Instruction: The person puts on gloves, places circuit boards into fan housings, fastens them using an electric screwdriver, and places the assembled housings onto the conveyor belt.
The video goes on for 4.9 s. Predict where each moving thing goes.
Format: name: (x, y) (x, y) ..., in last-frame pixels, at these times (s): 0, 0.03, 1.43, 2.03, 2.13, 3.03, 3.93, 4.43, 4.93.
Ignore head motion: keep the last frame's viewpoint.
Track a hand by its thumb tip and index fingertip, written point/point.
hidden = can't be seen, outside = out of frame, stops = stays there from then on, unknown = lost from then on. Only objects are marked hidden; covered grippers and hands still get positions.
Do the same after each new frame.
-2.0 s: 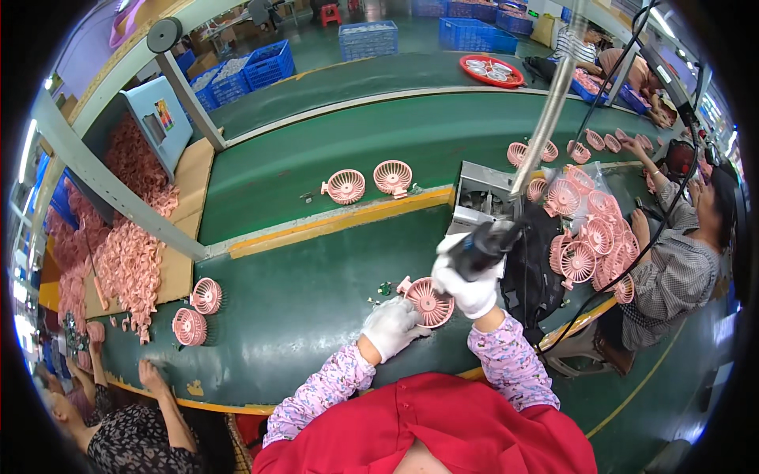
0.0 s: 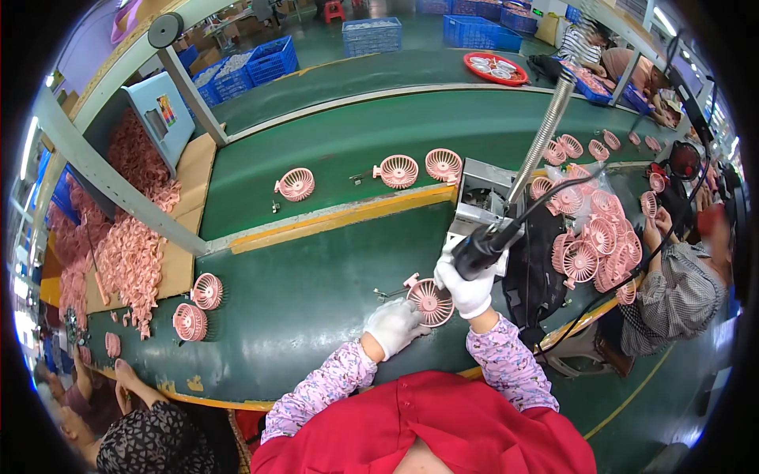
black electric screwdriver: (479, 251) (477, 251) (439, 277) (452, 278) (447, 278) (528, 230) (502, 280) (530, 226) (493, 248)
pink fan housing: (429, 302) (429, 302) hidden (423, 309) (424, 312) (429, 304) (412, 286) (273, 166) (273, 166)
pink fan housing: (206, 290) (206, 290) (206, 290) (206, 290) (206, 290) (206, 290) (206, 290) (226, 277) (419, 293)
left hand: (427, 332)/(419, 325) (427, 332)/(419, 325) (429, 330)/(425, 321) (433, 332)/(422, 323) (434, 331)/(423, 322) (431, 331)/(422, 325) (416, 312)/(412, 304) (248, 290)/(243, 286) (425, 324)/(421, 316)
right hand: (433, 269)/(443, 252) (431, 270)/(441, 253) (403, 301)/(411, 279) (412, 298)/(421, 273) (412, 295)/(417, 276) (475, 247)/(490, 227) (467, 292)/(469, 263) (539, 241)/(502, 210) (491, 272)/(462, 235)

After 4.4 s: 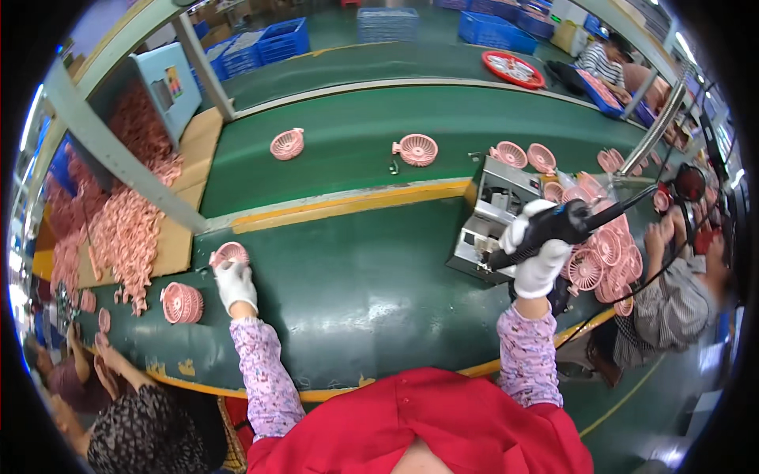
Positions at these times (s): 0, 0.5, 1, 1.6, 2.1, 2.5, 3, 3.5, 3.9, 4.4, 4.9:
black electric screwdriver: (553, 229) (516, 247) (481, 248) (544, 234) (456, 262) (483, 256) (486, 267) (480, 267) (552, 247) (588, 229) (544, 236)
pink fan housing: (230, 257) (437, 286) (441, 286) (445, 285) (438, 292) (423, 272) (427, 155) stops
pink fan housing: (179, 302) (179, 302) (179, 302) (179, 302) (179, 302) (179, 302) (179, 302) (225, 284) (353, 278) (438, 294) (442, 294)
left hand: (251, 272)/(245, 267) (433, 318)/(430, 309) (428, 317)/(420, 300) (432, 316)/(423, 305) (435, 315)/(421, 305) (416, 300)/(405, 292) (182, 277)/(166, 277) (216, 283)/(209, 269) (351, 309)/(338, 269) (429, 332)/(425, 320) (432, 327)/(424, 318)
right hand: (562, 244)/(526, 211) (515, 270)/(485, 232) (481, 277)/(451, 242) (542, 261)/(520, 215) (448, 292)/(431, 250) (477, 287)/(445, 245) (489, 294)/(455, 258) (486, 291)/(452, 258) (549, 272)/(521, 223) (528, 218)/(549, 203) (490, 237)/(503, 222)

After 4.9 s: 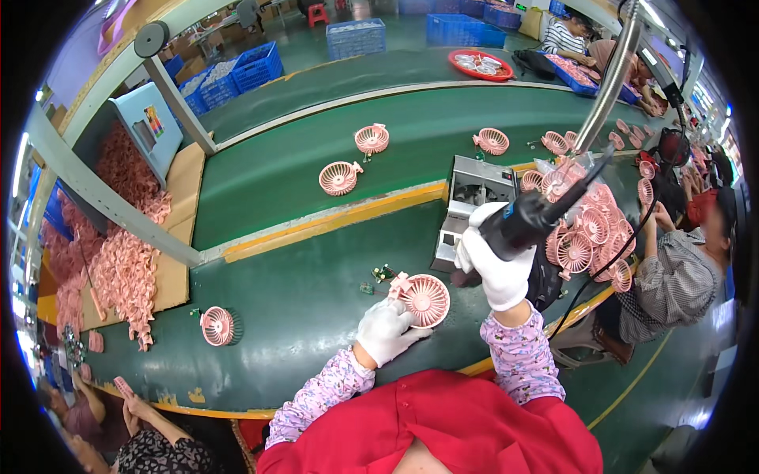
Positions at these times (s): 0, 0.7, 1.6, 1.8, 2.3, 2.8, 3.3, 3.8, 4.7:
black electric screwdriver: (517, 228) (461, 249) (452, 265) (434, 271) (425, 277) (524, 227) (461, 247) (514, 237) (438, 278)
pink fan housing: (423, 300) (422, 302) (417, 302) (416, 304) (362, 256) (316, 214) stops
right hand: (461, 237)/(472, 220) (417, 278)/(427, 252) (404, 284)/(415, 264) (394, 293)/(400, 269) (392, 306)/(397, 280) (472, 231)/(486, 219) (418, 265)/(427, 250) (452, 252)/(469, 230) (395, 299)/(404, 279)

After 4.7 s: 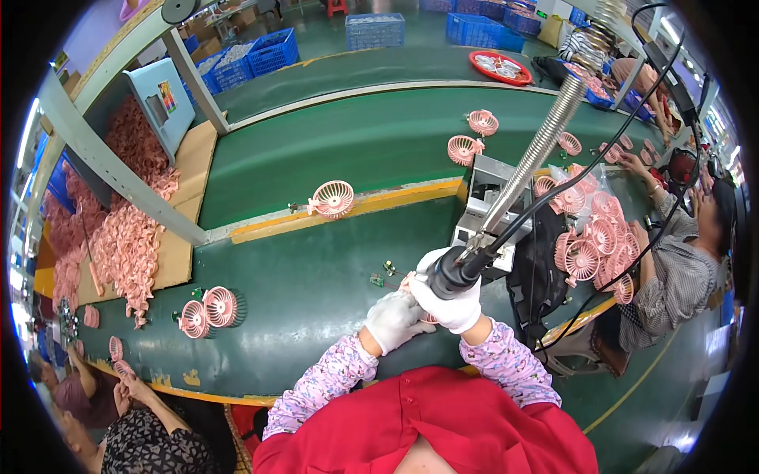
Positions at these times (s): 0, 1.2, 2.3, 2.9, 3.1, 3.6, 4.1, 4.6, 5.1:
black electric screwdriver: (454, 271) (532, 260) (463, 249) (510, 248) (463, 274) (456, 282) (502, 286) (475, 280) (512, 266)
pink fan housing: (427, 300) (414, 260) (422, 154) stops
pink fan housing: hidden (428, 299) (431, 298) (431, 300) (426, 297) (345, 235) (265, 172) stops
left hand: (433, 327)/(426, 315) (412, 295)/(406, 281) (426, 329)/(416, 317) (429, 328)/(420, 316) (428, 326)/(421, 314) (419, 318)/(418, 305) (336, 228)/(329, 210) (235, 310)/(213, 299) (239, 319)/(213, 300)
right hand: (410, 289)/(421, 270) (466, 269)/(481, 242) (428, 271)/(436, 251) (459, 263)/(475, 242) (421, 288)/(434, 269) (416, 304)/(422, 281) (455, 305)/(460, 278) (440, 300)/(446, 273) (480, 273)/(479, 258)

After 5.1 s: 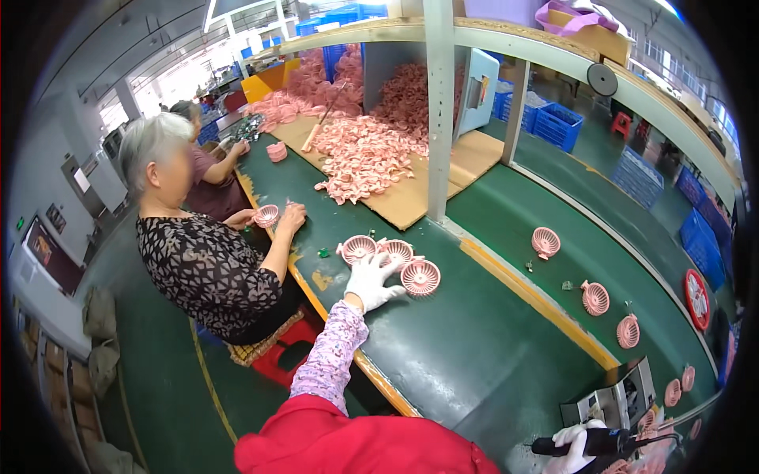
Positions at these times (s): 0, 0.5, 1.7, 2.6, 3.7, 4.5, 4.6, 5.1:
black electric screwdriver: (599, 442) (589, 442) (586, 398) (626, 408) (596, 398) (599, 397) (593, 392) (602, 407)
pink fan housing: (420, 277) (489, 338) (544, 396) stops
pink fan housing: (395, 254) (490, 300) (505, 327) stops
pink fan housing: (359, 250) (453, 291) (467, 312) stops
left hand: (402, 292)/(400, 261) (467, 356)/(484, 331) (506, 412)/(519, 393) (505, 410)/(506, 395) stops
right hand: (581, 430)/(589, 420) (577, 426)/(591, 418) (564, 382)/(575, 381) (605, 382)/(623, 379) (577, 381)/(590, 380) (573, 377)/(587, 376) (569, 374)/(580, 373) (576, 384)/(594, 383)

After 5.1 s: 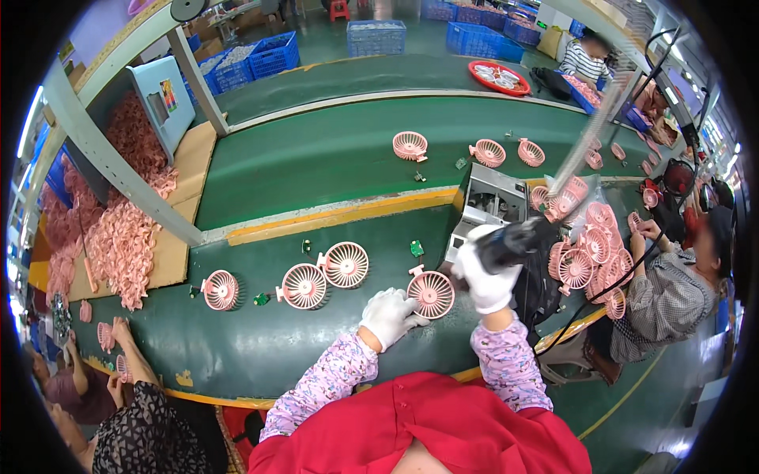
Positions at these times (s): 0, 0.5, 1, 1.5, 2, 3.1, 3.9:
black electric screwdriver: (505, 246) (497, 249) (441, 262) (544, 234) (497, 247) (525, 238) (515, 255)
pink fan housing: (431, 294) (429, 294) (429, 298) (365, 162) stops
pink fan housing: (346, 264) (346, 264) (346, 264) (348, 261) (423, 292) (426, 293) (381, 242)
left hand: (426, 322)/(412, 311) (426, 321)/(412, 310) (429, 319)/(417, 308) (372, 276)/(354, 269) (423, 322)/(416, 314) (423, 321)/(410, 311) (385, 287)/(373, 265)
right hand: (456, 253)/(473, 235) (449, 259)/(464, 242) (406, 280)/(414, 261) (498, 229)/(517, 218) (449, 254)/(466, 236) (475, 242)/(491, 228) (459, 255)/(468, 249)

